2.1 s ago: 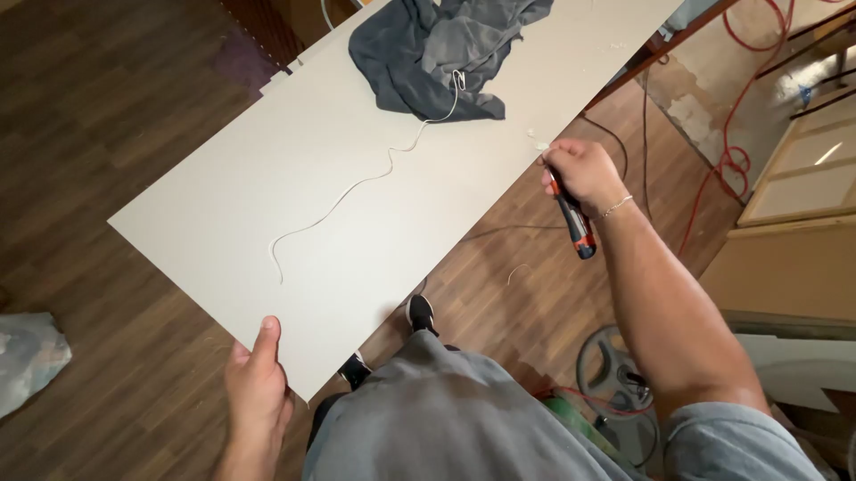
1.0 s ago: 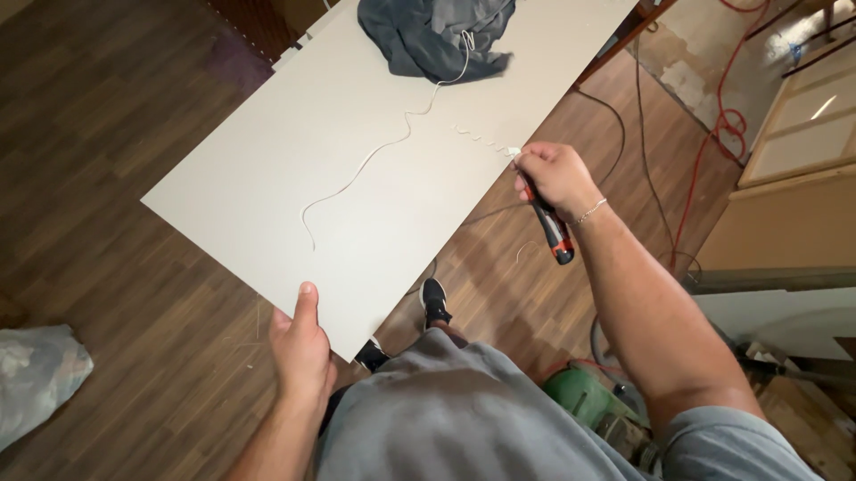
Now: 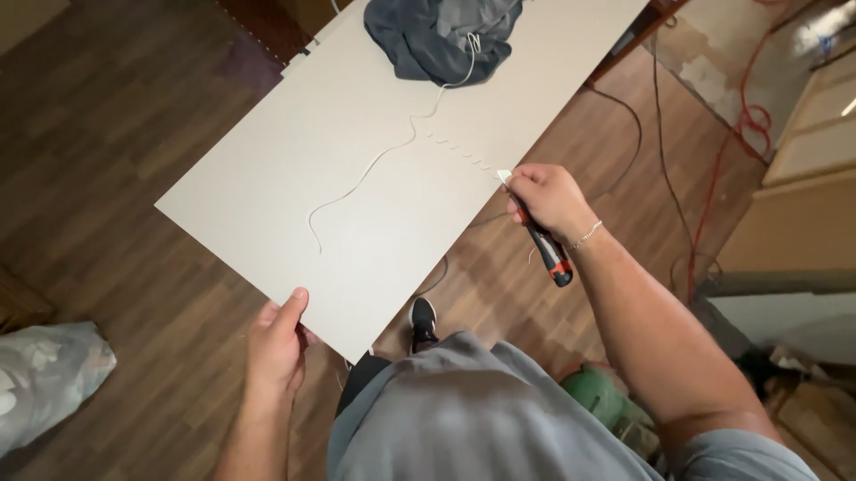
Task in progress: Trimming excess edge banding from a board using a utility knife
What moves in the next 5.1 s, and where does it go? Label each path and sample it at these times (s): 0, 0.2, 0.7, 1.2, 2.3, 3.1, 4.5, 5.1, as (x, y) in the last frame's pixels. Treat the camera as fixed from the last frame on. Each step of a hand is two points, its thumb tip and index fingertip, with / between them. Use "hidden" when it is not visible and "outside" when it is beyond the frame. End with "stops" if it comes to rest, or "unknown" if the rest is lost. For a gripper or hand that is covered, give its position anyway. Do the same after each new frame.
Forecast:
black and orange utility knife: (542, 238) (537, 249) (539, 235) (529, 257) (471, 323) (439, 359) (403, 410) (402, 438)
right hand: (513, 184)/(508, 195) (505, 193)/(498, 200) (517, 180)/(507, 186) (500, 201)/(493, 208) (443, 262)/(437, 268) (413, 295)/(404, 304) (374, 348)/(366, 356) (371, 426)/(357, 425)

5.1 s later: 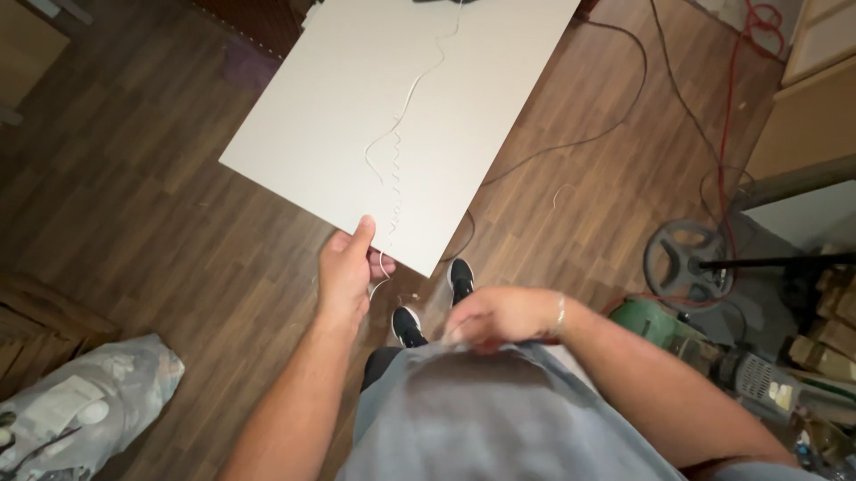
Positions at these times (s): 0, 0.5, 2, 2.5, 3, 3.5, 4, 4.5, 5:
black and orange utility knife: (488, 342) (613, 185) (619, 36) (595, 74) (576, 110) (560, 143) (566, 137) (543, 179) (501, 250)
left hand: (365, 221)/(371, 233) (420, 262)/(415, 263) (429, 278)/(436, 285) (403, 271)/(386, 292) (397, 263)/(394, 278) (399, 259)/(397, 273) (401, 259)/(402, 264) stops
right hand: (457, 336)/(443, 339) (587, 125)/(588, 143) (586, 8)/(580, 26) (565, 45)/(559, 62) (546, 82)/(538, 101) (529, 114)/(522, 133) (535, 96)/(529, 111) (512, 145)/(505, 156) (469, 215)/(465, 223)

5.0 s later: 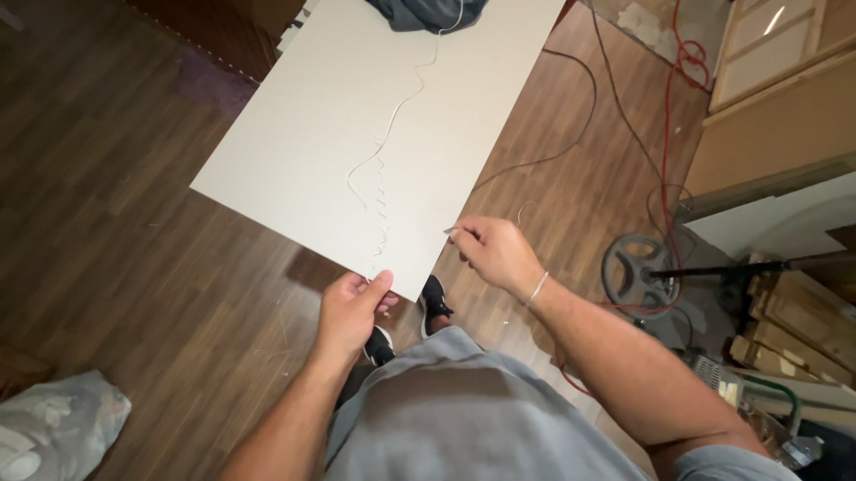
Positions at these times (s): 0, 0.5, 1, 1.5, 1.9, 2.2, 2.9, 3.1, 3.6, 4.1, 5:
black and orange utility knife: (487, 266) (484, 280) (482, 293) (468, 320) (465, 330) (483, 284) (491, 267) (484, 282) (467, 316) (464, 322) (495, 264)
right hand: (454, 232)/(450, 239) (450, 241)/(445, 252) (445, 253)/(442, 267) (433, 277)/(427, 290) (433, 312)/(423, 305) (450, 244)/(447, 255) (452, 231)/(451, 245) (444, 247)/(443, 260) (428, 283)/(424, 293) (423, 287)/(419, 297) (456, 222)/(455, 238)

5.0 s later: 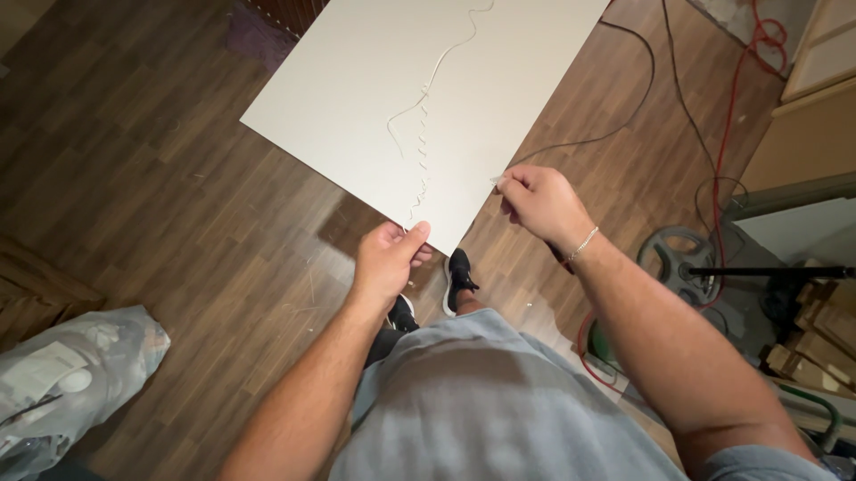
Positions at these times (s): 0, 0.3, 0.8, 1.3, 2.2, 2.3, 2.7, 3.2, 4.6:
black and orange utility knife: (538, 231) (531, 232) (497, 292) (556, 317) (607, 241) (626, 217) (687, 120) (727, 5) outside
curly white edge banding shaving: (423, 155) (423, 155) (423, 155) (344, 285) hidden hidden hidden hidden hidden
left hand: (425, 225)/(420, 239) (424, 226)/(419, 240) (425, 225)/(420, 237) (335, 306)/(336, 309) (530, 184)/(496, 120) (560, 174)/(534, 103) (629, 115)/(628, 42) (660, 16)/outside (579, 21)/(567, 10)
right hand: (501, 184)/(498, 201) (495, 196)/(492, 209) (457, 257)/(449, 260) (524, 271)/(525, 270) (596, 238)/(594, 252) (620, 211)/(620, 228) (685, 100)/(667, 112) outside/(705, 4) outside

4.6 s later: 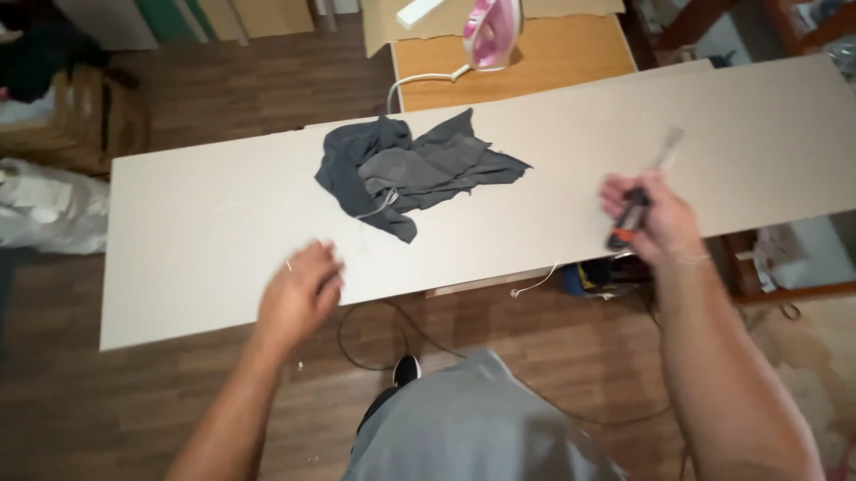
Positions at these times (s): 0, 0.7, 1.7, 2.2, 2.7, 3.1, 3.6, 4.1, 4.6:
black and orange utility knife: (638, 207) (590, 317) (632, 313) (602, 321) (587, 322) (564, 327) (559, 324) (538, 331) (495, 339)
long wavy white edge banding strip: (350, 230) (501, 215) hidden hidden hidden hidden hidden hidden hidden
left hand: (338, 281)/(340, 267) (476, 283)/(457, 221) (535, 341)/(543, 280) (496, 338)/(493, 286) (467, 342)/(464, 291) (454, 345)/(452, 293) (448, 346)/(447, 296) (432, 347)/(431, 298) (363, 362)/(363, 310)
right hand: (643, 171)/(627, 186) (599, 293)/(583, 290) (623, 254)/(610, 263) (591, 263)/(582, 270) (579, 263)/(571, 269) (555, 268)/(549, 272) (551, 266)/(548, 269) (528, 271)/(523, 276) (491, 279)/(484, 286)

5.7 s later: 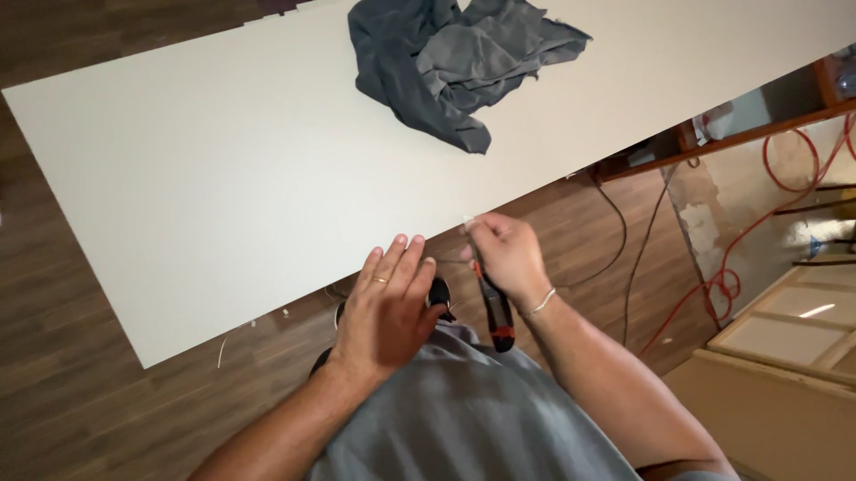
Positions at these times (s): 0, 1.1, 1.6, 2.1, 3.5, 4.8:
black and orange utility knife: (491, 294) (461, 308) (444, 321) (403, 351) (776, 131) (729, 206)
left hand: (443, 308)/(431, 260) (402, 329)/(387, 281) (354, 327)/(334, 280) (321, 335)/(288, 295) (536, 243)/(535, 201) (721, 166)/(738, 117)
right hand: (473, 227)/(462, 231) (440, 243)/(432, 246) (423, 252)/(411, 257) (363, 288)/(350, 289) (765, 116)/(780, 74) (721, 164)/(721, 166)

